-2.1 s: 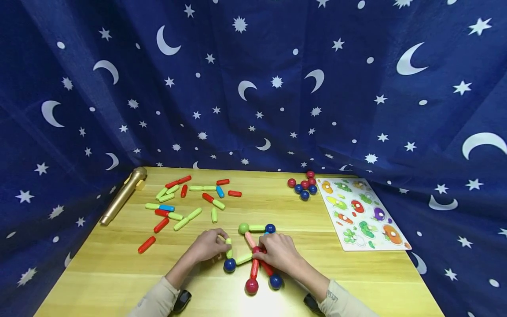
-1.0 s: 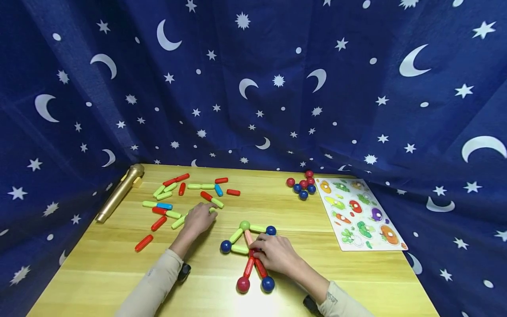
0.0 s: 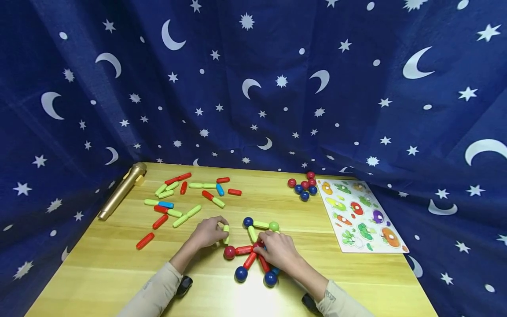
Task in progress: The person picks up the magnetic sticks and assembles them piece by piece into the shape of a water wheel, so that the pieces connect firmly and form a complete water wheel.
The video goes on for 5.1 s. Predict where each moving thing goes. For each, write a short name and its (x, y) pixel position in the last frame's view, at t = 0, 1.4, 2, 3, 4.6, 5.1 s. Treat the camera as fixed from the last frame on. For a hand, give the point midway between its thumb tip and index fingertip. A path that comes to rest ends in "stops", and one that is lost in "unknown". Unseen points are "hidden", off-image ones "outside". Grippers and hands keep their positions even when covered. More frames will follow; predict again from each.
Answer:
green magnetic stick: (261, 225) (266, 229) (271, 232) (271, 231) hidden hidden
green magnetic stick: (226, 233) (244, 230) (249, 229) (249, 228) (254, 227) (253, 229)
green magnetic stick: (219, 203) (219, 203) (220, 205) (219, 210) (233, 238) (233, 239)
left hand: (231, 233) (204, 214) (221, 207) (224, 214) (235, 232) (159, 238)

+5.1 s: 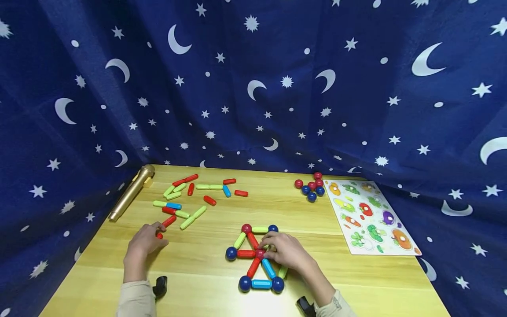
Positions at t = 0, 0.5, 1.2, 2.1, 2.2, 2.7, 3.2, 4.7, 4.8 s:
magnetic stick-and-ball wheel: (260, 254) (261, 249) (262, 243) (263, 244) (263, 244) (264, 243) (261, 244) (253, 246) (253, 245)
green magnetic stick: (260, 230) (264, 226) (269, 221) (269, 221) (270, 221) (271, 221) (270, 223) (263, 225) (264, 225)
green magnetic stick: (239, 240) (243, 233) (249, 224) (249, 224) (250, 224) (250, 222) (249, 224) (244, 222) (244, 222)
red magnetic stick: (158, 236) (171, 227) (234, 238) (238, 246) (238, 246) (239, 245) (236, 245) hidden hidden
left hand: (167, 239) (181, 234) (243, 233) (245, 235) (246, 235) (248, 235) (245, 233) (247, 242) (247, 242)
right hand: (266, 256) (267, 251) (269, 244) (269, 244) (268, 245) (269, 243) (266, 245) (280, 257) (279, 261)

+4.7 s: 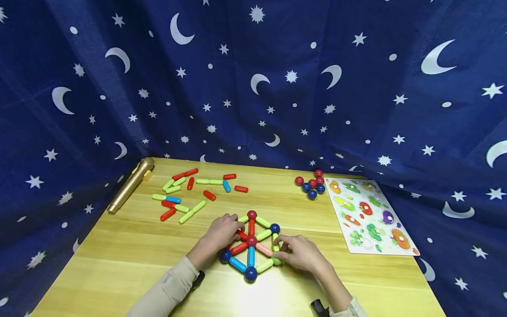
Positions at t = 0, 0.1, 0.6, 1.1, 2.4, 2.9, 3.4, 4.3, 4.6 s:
green magnetic stick: (186, 217) (186, 217) (187, 216) (188, 215) (252, 231) (254, 233) (253, 234) hidden hidden
blue magnetic ball: (312, 194) (312, 194) (312, 194) (312, 194) (312, 194) (312, 194) (313, 193) (252, 229) (252, 230)
left hand: (246, 238) (246, 238) (204, 207) (192, 216) (260, 236) (260, 241) (260, 241) (258, 243) (246, 235)
right hand: (278, 254) (278, 258) (279, 259) (280, 258) (279, 259) (280, 259) (316, 194) (256, 232) (255, 235)

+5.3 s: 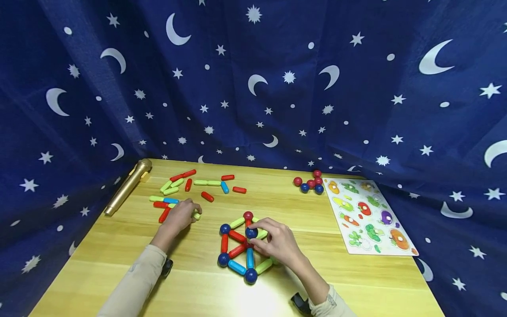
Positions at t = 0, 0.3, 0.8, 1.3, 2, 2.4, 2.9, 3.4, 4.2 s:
green magnetic stick: (196, 215) (215, 210) (241, 222) stops
red magnetic stick: (208, 196) (208, 196) (208, 196) (210, 198) (212, 210) (226, 221) stops
left hand: (201, 220) (221, 216) (245, 224) (214, 197) (216, 215) (232, 227) (231, 231) stops
right hand: (254, 239) (255, 238) (256, 237) (257, 239) (256, 238) (256, 238) (255, 238) (261, 233) (326, 190)

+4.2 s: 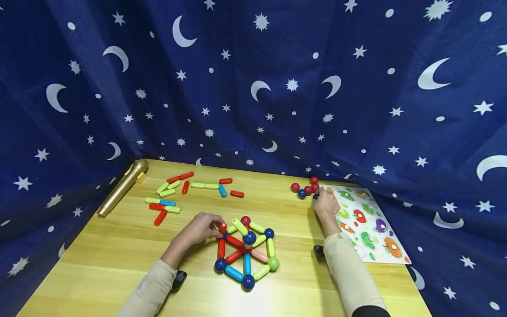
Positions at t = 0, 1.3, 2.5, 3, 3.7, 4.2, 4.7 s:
magnetic stick-and-ball wheel: (247, 250) (248, 251) (249, 248) (254, 242) stops
red magnetic stick: (221, 249) (223, 249) (227, 239) (237, 227) stops
green magnetic stick: (240, 227) hidden (242, 223) (253, 215) stops
red magnetic stick: (223, 228) (224, 229) (233, 221) (247, 212) stops
green magnetic stick: (172, 209) (172, 209) (172, 209) (172, 209) (175, 209) (178, 209) (187, 207)
blue magnetic ball: (250, 238) (250, 238) (252, 236) (258, 228) stops
blue magnetic ball: (316, 195) (227, 218) (235, 212) (250, 204) stops
left hand: (228, 236) (229, 235) (237, 226) (251, 216) (197, 212) (180, 213) (192, 211)
right hand: (324, 196) (226, 221) (258, 241) (265, 234) stops

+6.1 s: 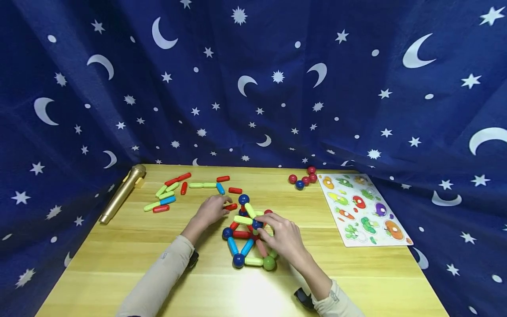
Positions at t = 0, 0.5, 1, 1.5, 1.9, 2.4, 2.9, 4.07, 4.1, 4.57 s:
green magnetic stick: hidden hidden hidden hidden (275, 250) (275, 250) (275, 250) (274, 250) (274, 250) (250, 266)
green magnetic stick: hidden hidden hidden hidden (274, 226) (274, 226) hidden hidden hidden (270, 252)
red magnetic stick: (230, 207) (221, 211) (226, 225) (226, 228) (225, 228) (226, 229) (226, 229) hidden hidden hidden
blue magnetic ball: (244, 200) (246, 199) (246, 199) (245, 199) (246, 199) (246, 199) hidden (247, 198) (247, 198) (263, 204)
blue magnetic ball: (299, 185) (299, 185) (299, 185) (299, 185) (298, 183) (288, 185) (230, 207) (225, 221) (225, 220) (231, 205)
left hand: (233, 209) (226, 215) (231, 231) (234, 234) (234, 234) (233, 235) (234, 234) (233, 232) (233, 232) (237, 217)
right hand: (261, 227) (262, 228) (262, 227) (262, 223) (301, 182) (292, 185) (234, 209) (259, 225) (259, 226) (253, 232)

